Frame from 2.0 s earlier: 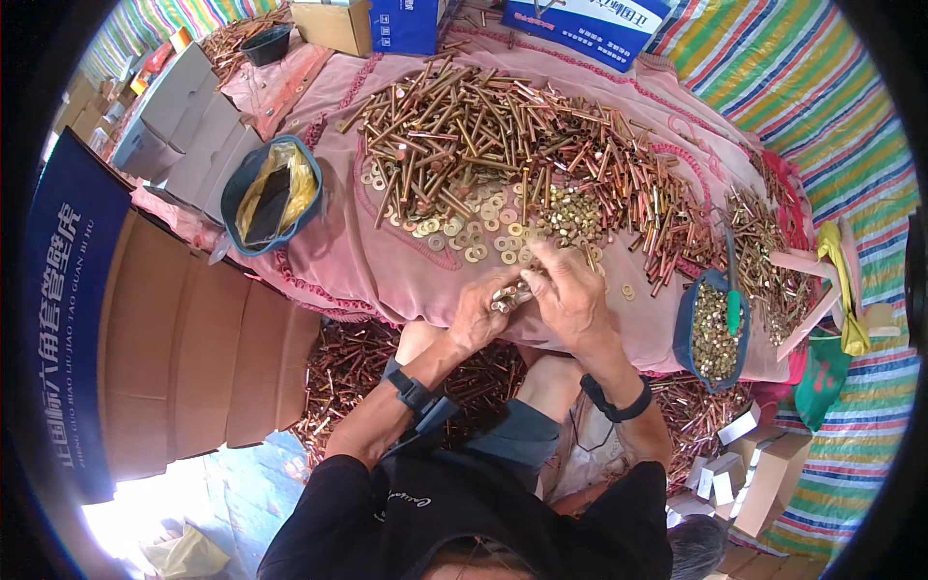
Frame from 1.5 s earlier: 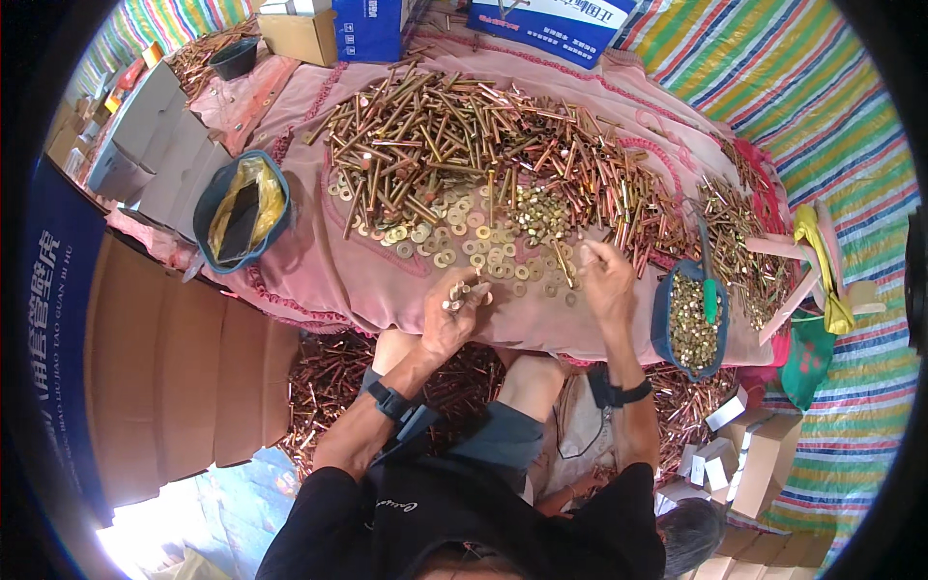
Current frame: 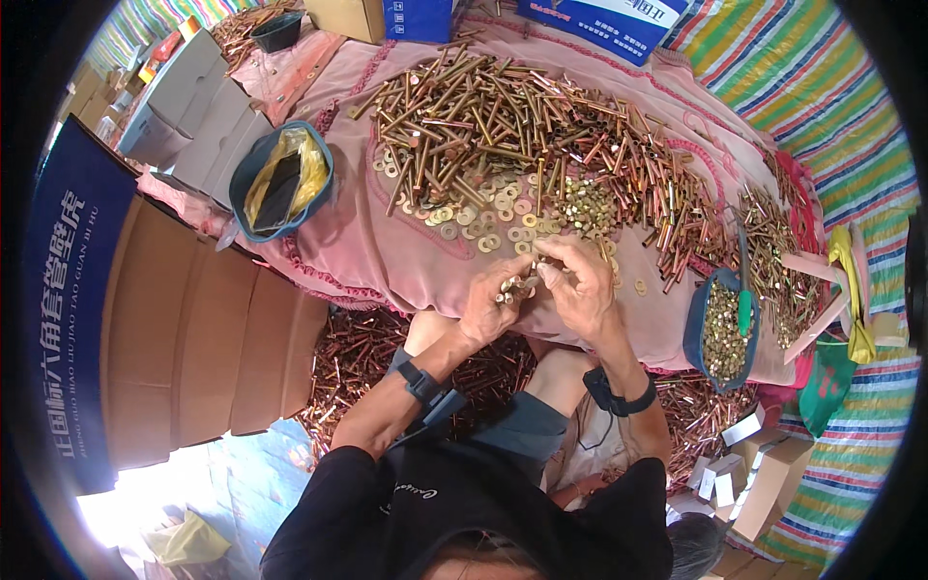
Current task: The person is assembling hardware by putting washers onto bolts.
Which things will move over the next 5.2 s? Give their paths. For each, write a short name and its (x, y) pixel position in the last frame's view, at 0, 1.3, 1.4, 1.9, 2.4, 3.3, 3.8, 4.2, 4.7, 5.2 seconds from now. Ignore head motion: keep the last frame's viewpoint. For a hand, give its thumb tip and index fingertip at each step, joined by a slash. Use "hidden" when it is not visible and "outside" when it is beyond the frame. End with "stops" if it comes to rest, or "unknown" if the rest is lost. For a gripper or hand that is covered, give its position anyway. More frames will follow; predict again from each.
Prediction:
bunch of brass bolts: (512, 290) (511, 294) (509, 295) (493, 275) (480, 265) (476, 262) (489, 279) (476, 280) stops
sleeved anchor bolt: (534, 270) (539, 275) (539, 277) (539, 347) hidden hidden hidden hidden hidden hidden
left hand: (518, 288)/(532, 255) (519, 293)/(534, 272) (519, 293)/(532, 272) (526, 272)/(518, 250) (516, 265)/(502, 241) (499, 249)/(500, 233) (516, 270)/(510, 254) (506, 276)/(500, 261) (502, 273)/(492, 259) (502, 272)/(493, 257)
right hand: (542, 267)/(541, 243) (530, 275)/(545, 270) (532, 275)/(549, 267) (565, 297)/(563, 295) (609, 309)/(608, 310) (488, 363)/(498, 357) (515, 345)/(534, 337) (477, 368)/(502, 354) (417, 376)/(426, 367) (433, 374)/(439, 366)

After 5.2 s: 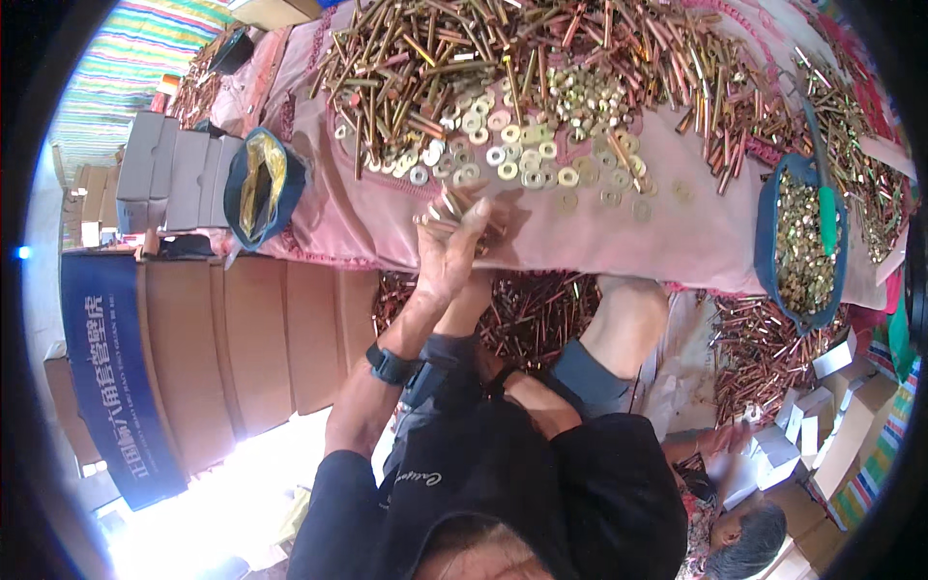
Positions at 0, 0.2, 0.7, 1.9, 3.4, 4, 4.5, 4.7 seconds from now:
bunch of brass bolts: (458, 216) (458, 214) (463, 213) (455, 226) (477, 209) (497, 194) (486, 206) (464, 211)
left hand: (486, 205)/(483, 187) (485, 197)/(482, 180) (493, 198)/(493, 180) (486, 209)/(490, 193) (499, 195)/(514, 184) (519, 190)/(520, 172) (510, 202)/(522, 188) (493, 200)/(502, 186)
right hand: (490, 315)/(497, 305) (496, 309)/(502, 300) (549, 268)/(565, 256) (476, 328)/(480, 309) (574, 337)/(580, 316) (587, 314)/(590, 291) (485, 341)/(484, 321) (473, 351)/(471, 331)

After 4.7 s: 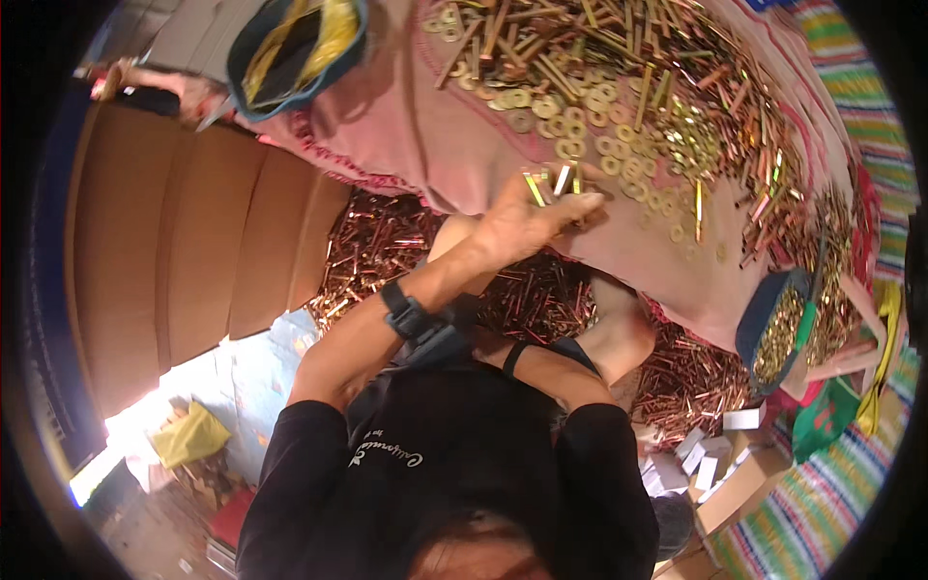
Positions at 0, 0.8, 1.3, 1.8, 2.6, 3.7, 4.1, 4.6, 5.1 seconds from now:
bunch of brass bolts: (555, 186) (563, 195) (536, 171) (557, 168) (588, 159) (428, 146) (399, 153) (243, 193) (236, 371)
left hand: (601, 196)/(602, 182) (600, 201)/(594, 177) (571, 171)/(565, 144) (591, 164)/(594, 153) (618, 157)/(616, 141) (457, 110)/(472, 108) (419, 119)/(433, 111) (240, 165)/(287, 116) (216, 385)/(249, 297)
right hand: (433, 306)/(435, 284) (514, 281)/(548, 266) (455, 301)/(474, 280) (448, 322)/(451, 314) (462, 336)/(472, 321) (469, 309)/(469, 311) (472, 330)/(466, 307) (470, 386)/(483, 355) (587, 330)/(600, 300)

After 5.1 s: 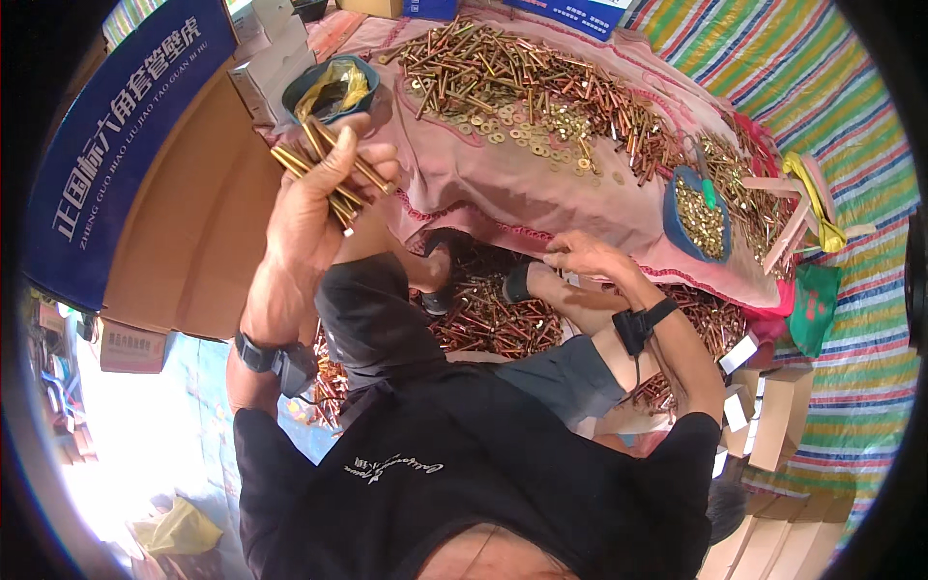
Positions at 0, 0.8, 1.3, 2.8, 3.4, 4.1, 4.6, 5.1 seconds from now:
bunch of brass bolts: (331, 171) (482, 159) (486, 142) (505, 177) (509, 172) (506, 173) (511, 174) (498, 170)
left hand: (343, 135)/(363, 123) (503, 138)/(500, 135) (505, 127)/(500, 125) (521, 172)/(522, 160) (521, 168)/(526, 159) (521, 170)/(522, 156) (520, 170)/(527, 157) (518, 162)/(518, 148)
right hand: (548, 260)/(551, 248) (566, 271)/(574, 273) (556, 296)/(554, 299) (556, 145)/(558, 145) (538, 146)/(538, 161) (584, 153)/(582, 159) (543, 138)/(553, 117) (543, 147)/(541, 138)

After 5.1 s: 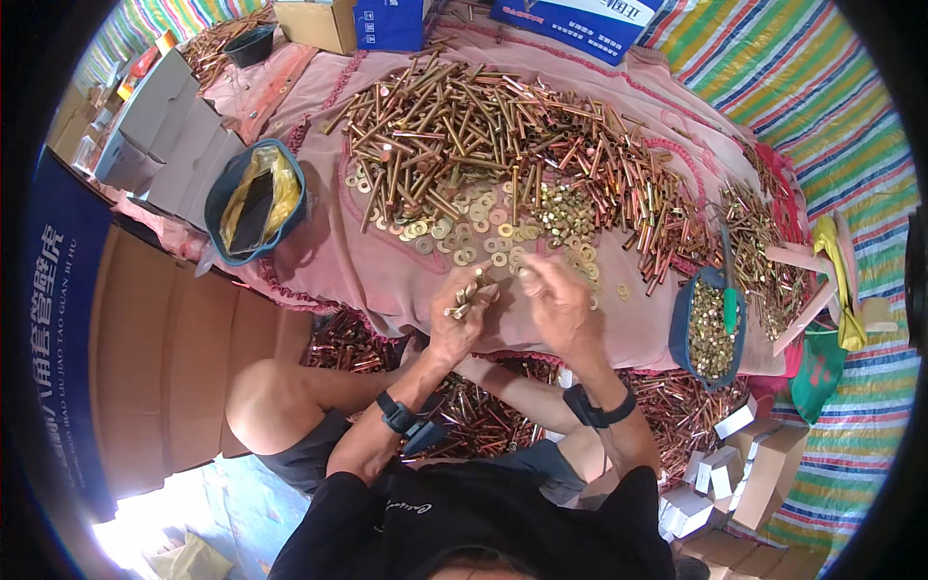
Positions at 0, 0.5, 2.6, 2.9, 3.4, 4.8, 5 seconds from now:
sleeved anchor bolt: (477, 278) hidden (507, 279) (505, 277) (496, 277) (504, 289) (503, 287)
left hand: (490, 291)/(490, 267) (483, 293)/(476, 250) (491, 301)/(496, 272) (491, 295)/(497, 277) stops
right hand: (522, 278)/(521, 259) (593, 253)/(597, 246) (503, 282)/(504, 263) (502, 276)/(506, 264) (502, 280)/(499, 267) (495, 290)/(504, 271) (492, 294)/(501, 279)

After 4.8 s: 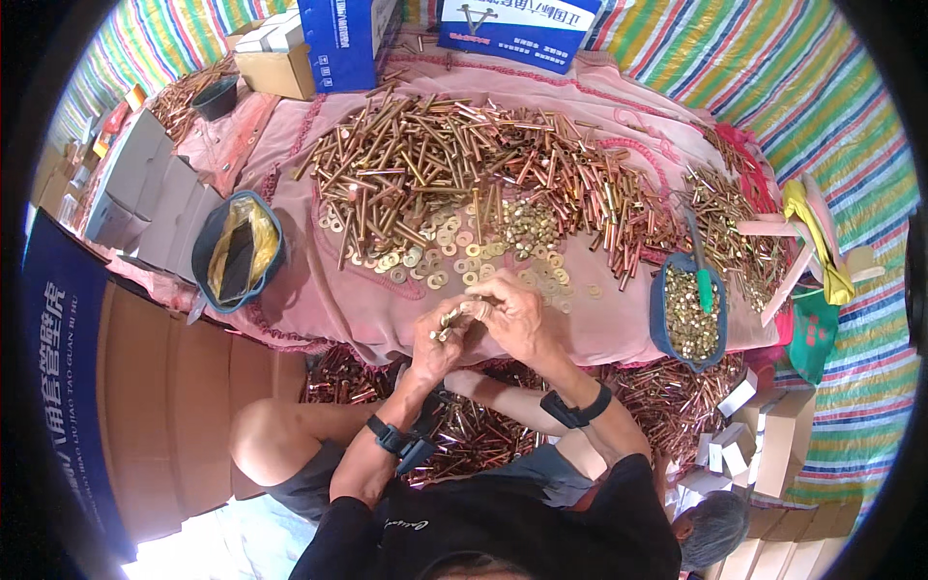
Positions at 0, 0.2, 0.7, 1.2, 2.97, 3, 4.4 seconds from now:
bunch of brass bolts: (448, 325) (448, 324) (426, 318) (416, 309) (429, 318) (433, 318) (425, 309)
copper-colored metal sleeve: hidden hidden hidden hidden (579, 254) (586, 250) (562, 284)
left hand: (465, 321)/(469, 301) (461, 320)/(467, 301) (459, 306)/(458, 289) (441, 293)/(437, 275) (449, 306)/(447, 281) (453, 304)/(452, 282) (441, 291)/(445, 277)
right hand: (467, 308)/(473, 289) (465, 312)/(472, 297) (493, 286)/(497, 285) (454, 430)/(462, 426) (562, 253)/(565, 247) (575, 246)/(579, 238) (553, 304)/(559, 272)

